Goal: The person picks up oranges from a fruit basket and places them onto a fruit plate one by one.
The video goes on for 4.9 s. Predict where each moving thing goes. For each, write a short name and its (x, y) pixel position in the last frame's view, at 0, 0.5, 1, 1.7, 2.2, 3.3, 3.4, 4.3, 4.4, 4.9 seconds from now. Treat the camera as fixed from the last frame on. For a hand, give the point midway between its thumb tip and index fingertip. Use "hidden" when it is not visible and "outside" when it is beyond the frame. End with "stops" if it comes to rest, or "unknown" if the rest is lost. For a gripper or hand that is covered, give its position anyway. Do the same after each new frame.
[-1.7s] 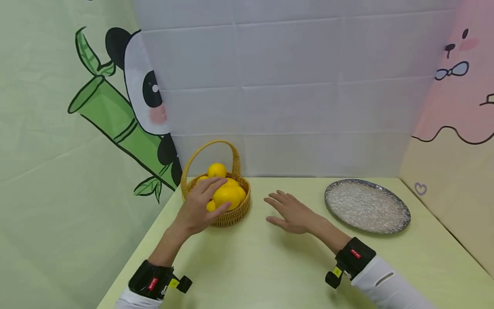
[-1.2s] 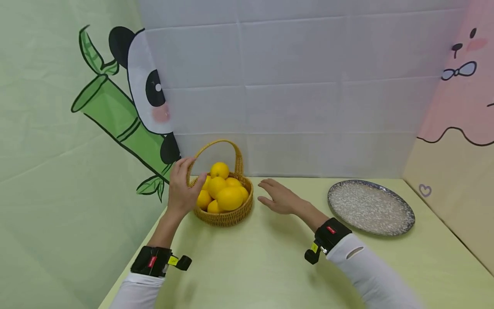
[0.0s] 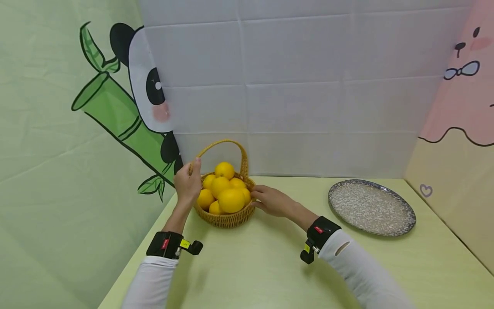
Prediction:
wicker fruit basket with handle: (224, 197) (235, 202) (249, 207) (265, 210) stops
yellow orange: (232, 201) (232, 201) (232, 201) (232, 201) (232, 201) (269, 219) (269, 219) (269, 219) (269, 219) (276, 216)
left hand: (190, 169) (199, 170) (213, 173) (230, 176) stops
right hand: (245, 202) (254, 212) (267, 218) (283, 222) (285, 219) (252, 220) (251, 221) (252, 221) (252, 221) (260, 218)

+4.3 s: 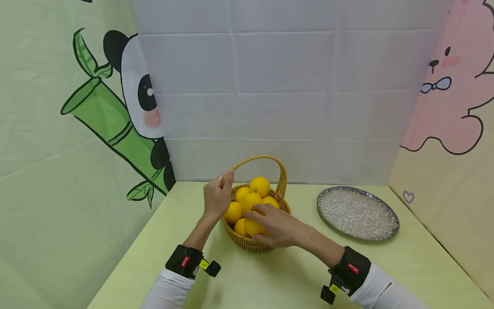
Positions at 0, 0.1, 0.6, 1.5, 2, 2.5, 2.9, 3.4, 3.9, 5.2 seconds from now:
yellow orange: (259, 224) (258, 224) (265, 220) (325, 196) (335, 190) (332, 190) stops
right hand: (242, 226) (242, 226) (251, 223) (311, 196) (322, 188) (319, 189) (316, 189) (314, 190) stops

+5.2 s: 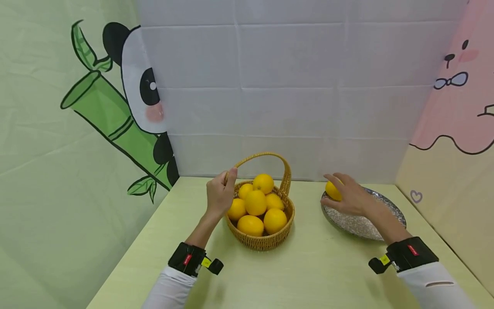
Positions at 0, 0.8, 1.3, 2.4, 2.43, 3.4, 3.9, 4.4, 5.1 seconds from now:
right hand: (316, 188) (296, 204) (264, 203) (238, 202) (237, 202) (237, 202) (237, 201) (238, 202) (248, 199)

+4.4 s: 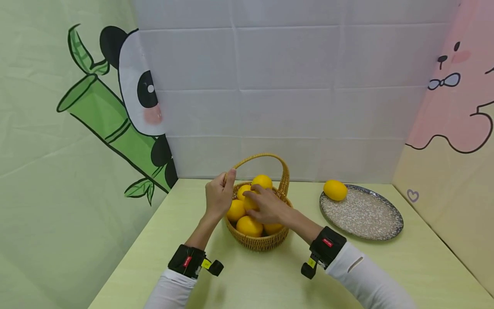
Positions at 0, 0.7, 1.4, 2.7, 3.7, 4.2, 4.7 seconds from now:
wicker fruit basket with handle: (259, 215) (259, 215) (252, 221) (245, 220) stops
yellow orange: (254, 203) (262, 201) (277, 207) (343, 197) (356, 194) stops
left hand: (223, 181) (223, 181) (216, 184) (210, 184) unknown
right hand: (239, 203) (248, 200) (262, 207) (329, 193) (343, 187) stops

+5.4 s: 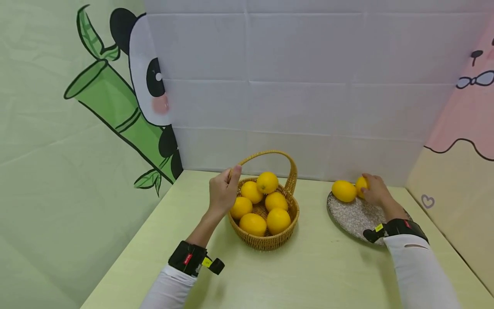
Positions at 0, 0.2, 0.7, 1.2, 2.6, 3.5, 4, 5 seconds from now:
right hand: (355, 181) (355, 180) (358, 178) (358, 179) (328, 196) (286, 205) (266, 202) (252, 186)

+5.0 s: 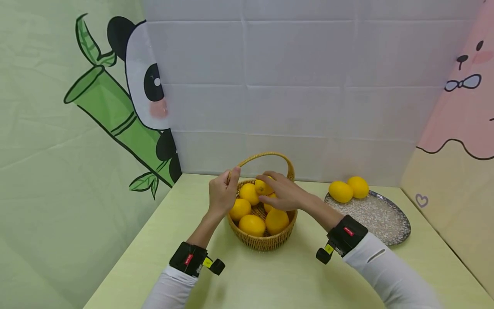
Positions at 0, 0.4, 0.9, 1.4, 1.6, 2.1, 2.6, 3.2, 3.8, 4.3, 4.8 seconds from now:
yellow orange: (265, 185) (265, 185) (263, 186) (261, 188) (260, 188) (260, 188) (263, 184) (263, 186) (264, 191) (269, 196) (285, 198)
right hand: (251, 187) (249, 183) (247, 182) (245, 185) (244, 186) (244, 187) (248, 184) (249, 186) (250, 192) (254, 198) (270, 202)

